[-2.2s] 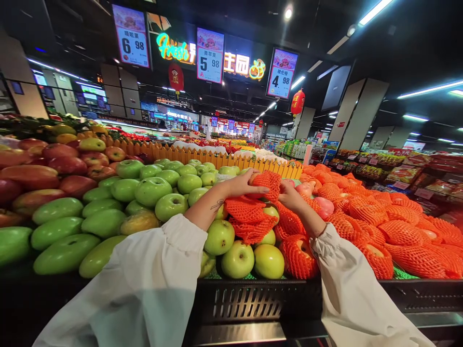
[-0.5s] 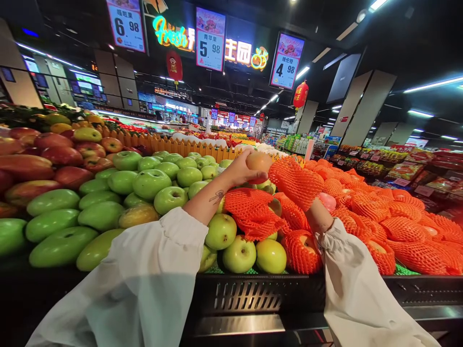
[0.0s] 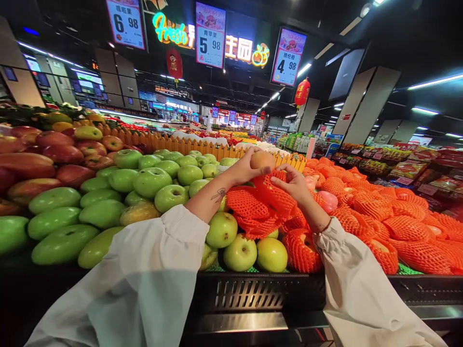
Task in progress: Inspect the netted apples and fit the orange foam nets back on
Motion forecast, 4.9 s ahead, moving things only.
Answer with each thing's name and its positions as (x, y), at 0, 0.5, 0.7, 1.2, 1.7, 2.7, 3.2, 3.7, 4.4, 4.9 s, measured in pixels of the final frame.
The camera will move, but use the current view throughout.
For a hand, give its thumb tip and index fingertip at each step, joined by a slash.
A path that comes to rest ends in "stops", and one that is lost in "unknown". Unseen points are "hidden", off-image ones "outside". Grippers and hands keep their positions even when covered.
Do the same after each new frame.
yellowish-red apple: (262, 162) (261, 157) (269, 161) hidden hidden hidden hidden hidden (275, 175) (272, 176)
orange foam net: (275, 194) (280, 178) (282, 177) (273, 174) (271, 172) (272, 174) (282, 177) (281, 173) (275, 180) (271, 184)
left hand: (275, 171)/(263, 154) (270, 166)/(261, 151) (273, 176)/(276, 166) (268, 160)/(268, 167) (265, 149)/(263, 164) (271, 150)/(256, 170) (277, 172)/(262, 162) (271, 161)/(260, 161) (277, 168)/(263, 166) (277, 172)/(267, 168)

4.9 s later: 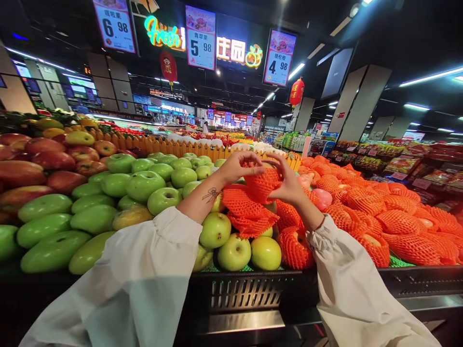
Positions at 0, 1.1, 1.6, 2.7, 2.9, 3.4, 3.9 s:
yellowish-red apple: (263, 175) (265, 167) (274, 165) (264, 173) (261, 171) (266, 170) (303, 174)
orange foam net: (263, 183) (265, 168) (274, 165) (263, 173) (260, 171) (266, 170) (303, 174)
left hand: (267, 171)/(258, 168) (252, 150)/(246, 158) (259, 165)/(265, 157) (265, 182)/(265, 161) (262, 182)/(262, 157) (267, 177)/(265, 154) (256, 203)/(263, 194)
right hand: (264, 193)/(266, 157) (270, 180)/(272, 154) (271, 171)/(278, 154) (276, 168)/(280, 165) (274, 167)/(280, 160) (262, 188)/(269, 156) (291, 173)/(305, 171)

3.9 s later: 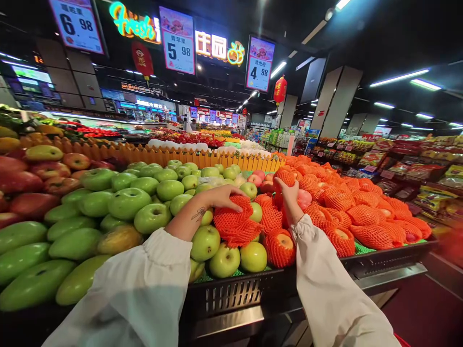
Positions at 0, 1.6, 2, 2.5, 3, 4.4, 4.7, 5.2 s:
orange foam net: (234, 211) (235, 211) (237, 196) (232, 175) (245, 191) (235, 190) (238, 187) (243, 187)
red apple: hidden hidden (310, 180) (290, 177) (260, 187) (239, 175) (240, 175) (241, 179)
left hand: (243, 212)/(249, 202) (243, 211)/(247, 199) (244, 187)/(240, 180) (229, 164)/(224, 173) (241, 179)/(242, 170) unknown
right hand: (275, 179)/(287, 175) (294, 196)/(305, 195) (298, 185)/(320, 171) (303, 169)/(284, 171) (252, 199)/(256, 176) (251, 190)/(250, 182) (259, 185)/(264, 188) (261, 176)/(260, 181)

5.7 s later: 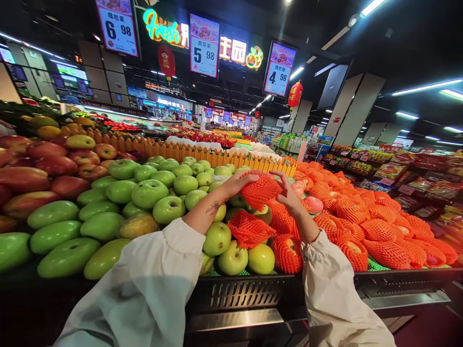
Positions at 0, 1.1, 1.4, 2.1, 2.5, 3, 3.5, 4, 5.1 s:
orange foam net: (260, 190) (259, 187) (256, 184) (259, 189) (259, 185) (266, 192) (271, 191) (268, 189) (277, 180)
red apple: (259, 186) (250, 176) (252, 176) (257, 187) (258, 185) (266, 192) (271, 191) (268, 189) (279, 179)
left hand: (261, 177)/(265, 179) (257, 172)/(252, 166) (249, 161)/(252, 168) (258, 172)/(262, 177) (255, 169)/(257, 174) (265, 184)/(264, 176) (265, 185)/(259, 174) (262, 178)/(254, 178) (262, 184)/(262, 171)
right hand: (276, 198)/(271, 174) (266, 198)/(268, 193) (277, 184)/(273, 184) (270, 192)/(269, 177) (266, 199)/(266, 177) unknown

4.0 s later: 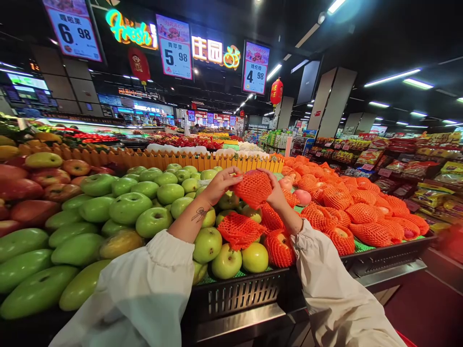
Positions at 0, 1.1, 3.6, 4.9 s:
orange foam net: (254, 188) (262, 178) hidden hidden
orange foam net: (241, 230) (241, 230) (246, 202) (250, 190)
red apple: (254, 188) (264, 177) hidden hidden
left hand: (246, 178)/(239, 178) (248, 183)/(247, 171) (245, 213)/(242, 209) (248, 197)/(250, 184)
right hand: (252, 197)/(257, 172) (269, 181)/(260, 164) unknown

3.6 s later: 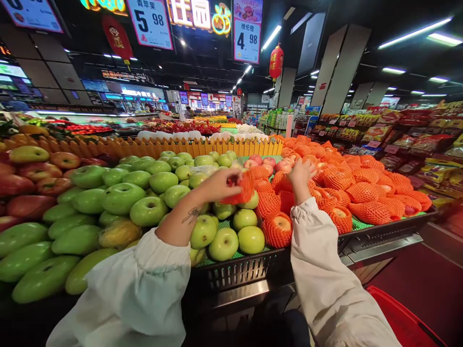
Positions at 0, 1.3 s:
orange foam net: (239, 188) (243, 175)
left hand: (238, 199)/(235, 195) (241, 183)/(244, 169)

